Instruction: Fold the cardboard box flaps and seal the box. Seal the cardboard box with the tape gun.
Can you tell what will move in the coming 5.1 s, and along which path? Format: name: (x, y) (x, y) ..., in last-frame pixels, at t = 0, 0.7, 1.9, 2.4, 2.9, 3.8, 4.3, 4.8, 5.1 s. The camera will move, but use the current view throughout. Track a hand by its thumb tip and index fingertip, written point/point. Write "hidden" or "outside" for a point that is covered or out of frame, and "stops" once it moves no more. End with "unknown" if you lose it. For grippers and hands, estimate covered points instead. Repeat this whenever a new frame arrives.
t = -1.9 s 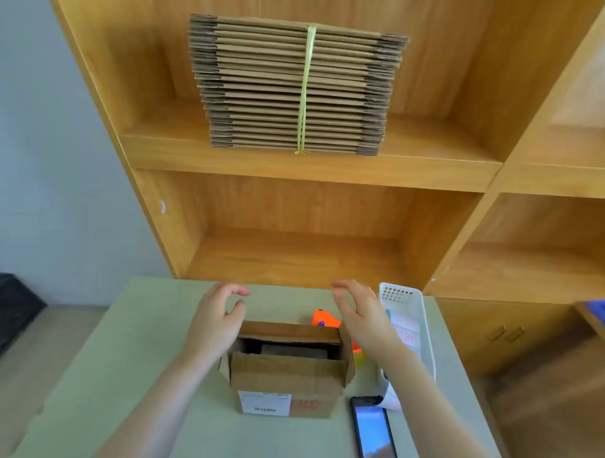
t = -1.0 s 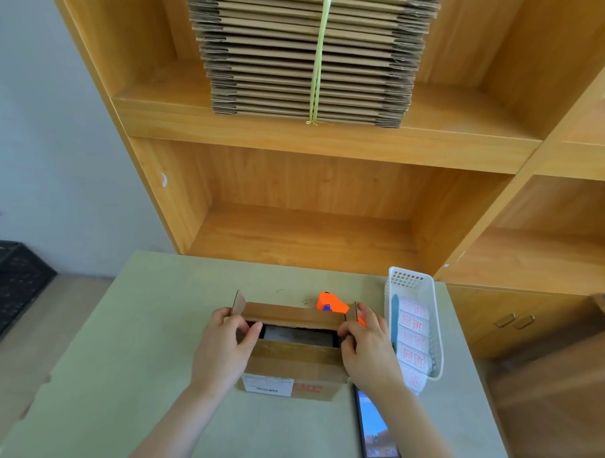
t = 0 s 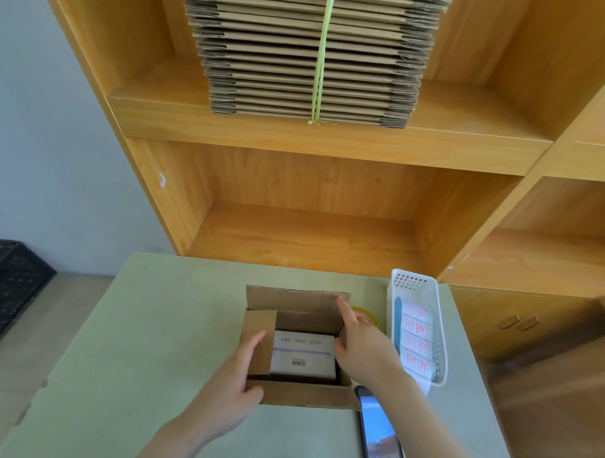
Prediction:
brown cardboard box with shipping label: (300, 351) (296, 358) (298, 356) (297, 352) (295, 350) (291, 370) (291, 374) stops
blue and orange tape gun: (365, 316) (365, 316) (365, 316) (336, 315) (333, 305) (292, 369) (291, 365) (295, 360) (295, 360)
left hand: (257, 387)/(270, 331) (259, 343)/(270, 332) (264, 364)/(276, 348) (263, 363)/(274, 343) (264, 365)/(274, 344) (263, 365)/(273, 343) (258, 355)/(281, 339) (274, 335)/(278, 341) (277, 337)/(279, 338)
right hand: (339, 335)/(340, 290) (341, 340)/(340, 336) (361, 349)/(351, 332) (342, 343)/(343, 330) (359, 330)/(353, 325) (337, 292)/(340, 325) (322, 297)/(337, 326) stops

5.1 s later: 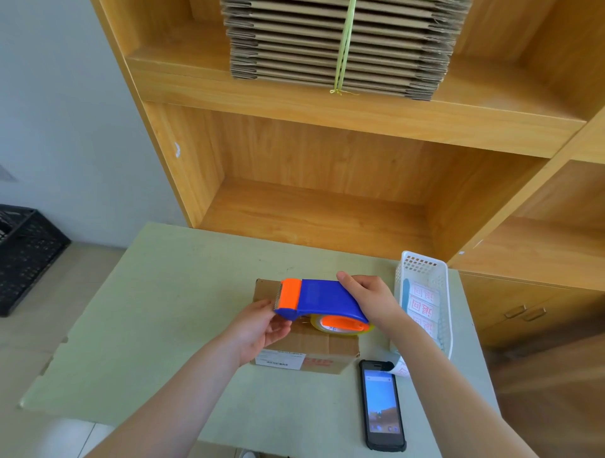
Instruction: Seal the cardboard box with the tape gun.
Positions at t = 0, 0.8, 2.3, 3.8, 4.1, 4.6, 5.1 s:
blue and orange tape gun: (324, 304) (324, 304) (313, 301) (342, 313) stops
left hand: (288, 306)/(290, 308) (283, 297)/(288, 302) (246, 283)/(252, 288) (248, 306)/(253, 311) (251, 307)/(256, 310) (263, 308)/(267, 316) (262, 320)/(263, 304)
right hand: (337, 270)/(344, 297) (337, 272)/(345, 300) (319, 272)/(335, 298) (343, 283)/(362, 309) stops

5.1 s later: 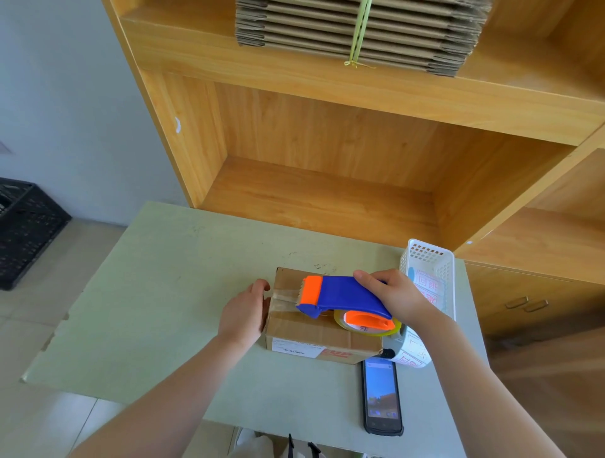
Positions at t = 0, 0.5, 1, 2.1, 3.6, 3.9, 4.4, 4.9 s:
brown cardboard box with shipping label: (319, 329) (320, 336) (318, 338) (322, 335) (331, 322) (340, 316) stops
blue and orange tape gun: (347, 301) (341, 304) (341, 303) (344, 302) (372, 305) (430, 311) (416, 307) (440, 321)
left hand: (264, 305)/(265, 289) (285, 306)/(288, 278) (297, 329)/(286, 276) (295, 324)/(287, 279) (289, 278)/(282, 268) (290, 278)/(282, 267) (278, 277)/(270, 265) (282, 276)/(274, 264)
right hand: (352, 269)/(364, 297) (340, 270)/(367, 296) (334, 268)/(367, 292) (335, 273)/(368, 292) (375, 268)/(395, 298) (431, 278)/(436, 307) (424, 280)/(441, 310) (448, 297)/(447, 318)

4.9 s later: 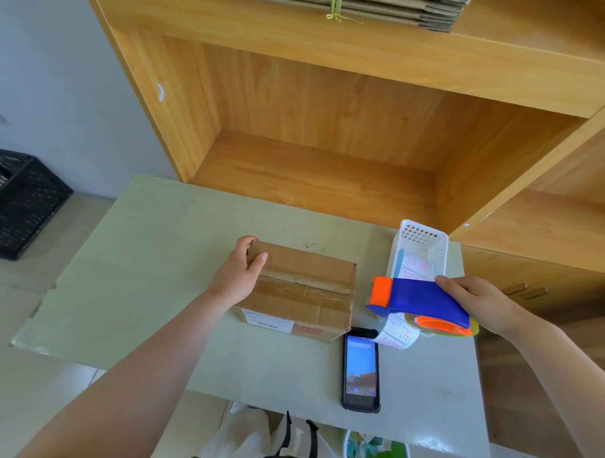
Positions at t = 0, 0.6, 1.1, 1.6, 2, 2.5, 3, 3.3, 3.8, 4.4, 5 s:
blue and orange tape gun: (421, 303) (423, 302) (431, 309) (420, 311) (399, 304) (389, 298) (367, 301) (361, 309) (371, 302) (375, 316) (364, 266)
left hand: (263, 252)/(256, 240) (265, 251)/(255, 237) (265, 252)/(256, 239) (266, 251)/(256, 239) (267, 250)/(256, 239) (267, 250)/(256, 238) (267, 250)/(258, 243) (267, 250)/(259, 243) (267, 250)/(256, 240) (265, 251)/(256, 242) (249, 263)/(250, 251)
right hand: (430, 278)/(429, 300) (425, 276)/(436, 302) (432, 287)/(438, 309) (414, 287)/(430, 310) (388, 276)/(416, 301) (369, 265)/(400, 280) (361, 265)/(388, 283) (362, 269)/(383, 285) (371, 263)/(381, 271) (388, 285)/(395, 302) (370, 269)/(371, 273)

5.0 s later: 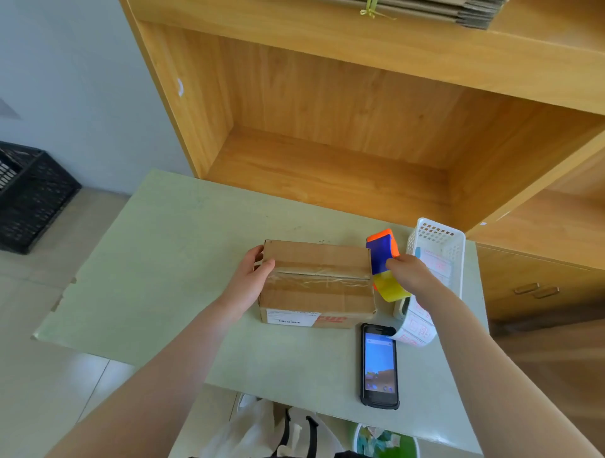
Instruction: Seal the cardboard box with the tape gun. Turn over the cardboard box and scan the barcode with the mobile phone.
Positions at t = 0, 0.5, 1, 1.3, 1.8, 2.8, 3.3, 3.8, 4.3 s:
brown cardboard box with shipping label: (318, 284) (312, 278) (311, 279) (310, 280) (310, 281) (308, 296) (307, 292) (302, 296) (302, 296)
blue and orange tape gun: (385, 263) (371, 256) (371, 273) stops
left hand: (271, 260)/(271, 248) (267, 264)/(274, 242) (257, 271)/(267, 256) (244, 283)/(260, 268) (247, 276)/(261, 260) (259, 265)/(268, 262) (264, 274)/(272, 260) (260, 281)/(264, 272) (257, 285)/(259, 280)
right hand: (391, 267)/(392, 271) (371, 279)/(368, 278) (354, 276)/(370, 288) (360, 293)/(356, 269) (371, 284)/(353, 278) (348, 280)/(343, 272) (349, 284)/(350, 276) (348, 286)/(340, 286) (372, 335)/(390, 340)

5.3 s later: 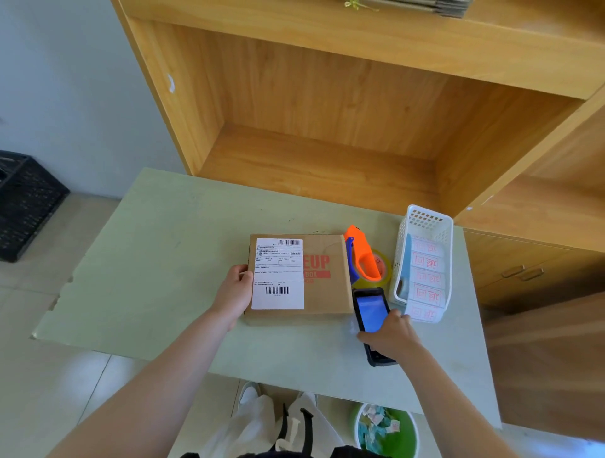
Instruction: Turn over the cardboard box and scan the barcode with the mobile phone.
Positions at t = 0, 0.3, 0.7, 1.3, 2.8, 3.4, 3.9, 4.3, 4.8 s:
brown cardboard box with shipping label: (299, 277) (287, 265) stops
black mobile phone: (375, 324) (373, 289) (339, 288) (309, 308) (308, 318) (310, 317) (313, 315) (348, 296) (375, 316)
left hand: (247, 273)/(250, 268) (239, 269)/(238, 264) stops
right hand: (357, 333)/(391, 318) (358, 303)/(390, 279) (325, 300)/(352, 276) (293, 316)/(327, 306) (292, 325)/(325, 315) (292, 324)/(321, 313) (299, 320)/(326, 310) (331, 301)/(351, 280) (362, 324)/(388, 310)

